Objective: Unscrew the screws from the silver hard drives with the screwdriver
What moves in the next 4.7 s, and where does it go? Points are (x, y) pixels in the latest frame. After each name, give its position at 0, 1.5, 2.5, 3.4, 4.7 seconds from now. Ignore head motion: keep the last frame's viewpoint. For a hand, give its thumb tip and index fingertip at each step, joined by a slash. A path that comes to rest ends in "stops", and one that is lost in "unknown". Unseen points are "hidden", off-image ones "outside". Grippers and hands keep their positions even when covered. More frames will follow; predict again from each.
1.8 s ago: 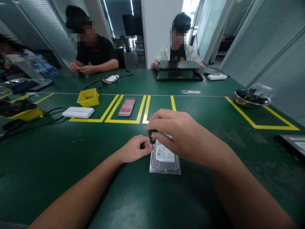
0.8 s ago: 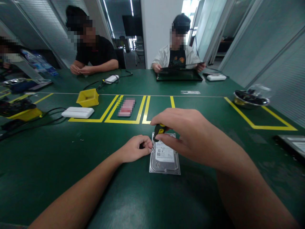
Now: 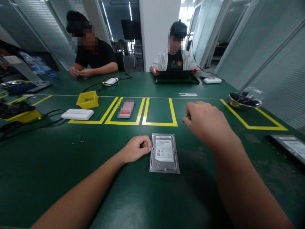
black and yellow screwdriver: (186, 118) (194, 136) (202, 136) stops
left hand: (151, 149)/(149, 149) (153, 146)/(151, 149) (149, 137)/(150, 144) (118, 134)/(117, 137) (148, 140)/(145, 144)
right hand: (186, 117)/(189, 114) (195, 142)/(195, 141) (183, 149)/(182, 148) (181, 154)/(177, 154) (178, 152)/(182, 156)

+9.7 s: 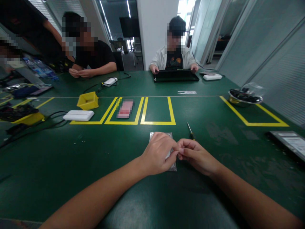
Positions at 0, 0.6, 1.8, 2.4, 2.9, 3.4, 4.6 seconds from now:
left hand: (177, 153)/(177, 151) (175, 151)/(174, 149) (175, 149)/(170, 145) (175, 149)/(169, 146) (175, 147)/(170, 146) (173, 146)/(171, 148) (183, 147)/(180, 148)
right hand: (178, 149)/(179, 152) (178, 150)/(179, 152) (177, 148)/(178, 151) (177, 148)/(178, 152) (177, 147)/(178, 151) (177, 146)/(178, 150) (188, 139)/(188, 142)

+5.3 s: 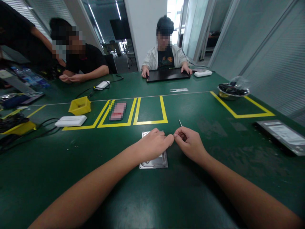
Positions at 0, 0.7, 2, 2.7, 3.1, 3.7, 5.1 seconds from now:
black and yellow screwdriver: (183, 133) (182, 128) (190, 121) (189, 121) (188, 126) (179, 133) (165, 134)
left hand: (168, 143)/(168, 144) (163, 154)/(161, 150) (161, 156)/(158, 157) stops
right hand: (175, 135)/(176, 138) (181, 137)/(183, 133) (196, 115)/(198, 113) (195, 117)/(199, 119) (190, 123)/(198, 112) (181, 136)/(189, 123) (164, 124)/(167, 129)

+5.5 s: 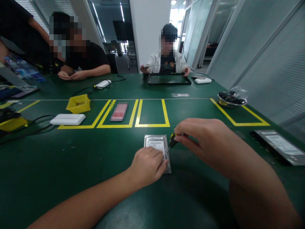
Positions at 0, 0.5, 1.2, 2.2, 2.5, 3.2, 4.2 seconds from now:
right hand: (178, 136)/(179, 139) (178, 140)/(173, 146) (180, 137)/(179, 142) (181, 140)/(172, 141) (181, 139)/(173, 140) unknown

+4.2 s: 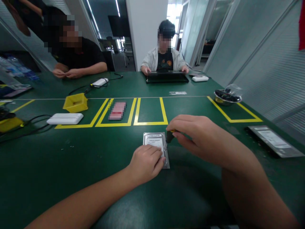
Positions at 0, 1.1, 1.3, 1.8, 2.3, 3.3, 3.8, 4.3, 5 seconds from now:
left hand: (164, 159)/(163, 156) (164, 159)/(163, 155) (164, 158)/(163, 155) (164, 159)/(163, 155) (163, 159)/(163, 155) (164, 159)/(163, 155) (169, 164)/(165, 153) (171, 167)/(166, 152) (171, 168)/(166, 152)
right hand: (177, 133)/(171, 135) (165, 132)/(175, 131) (167, 131)/(172, 133) (175, 131)/(167, 133) (178, 130)/(168, 131) (167, 130)/(178, 132) (165, 128)/(177, 130) (168, 127)/(174, 130) (174, 131)/(175, 133)

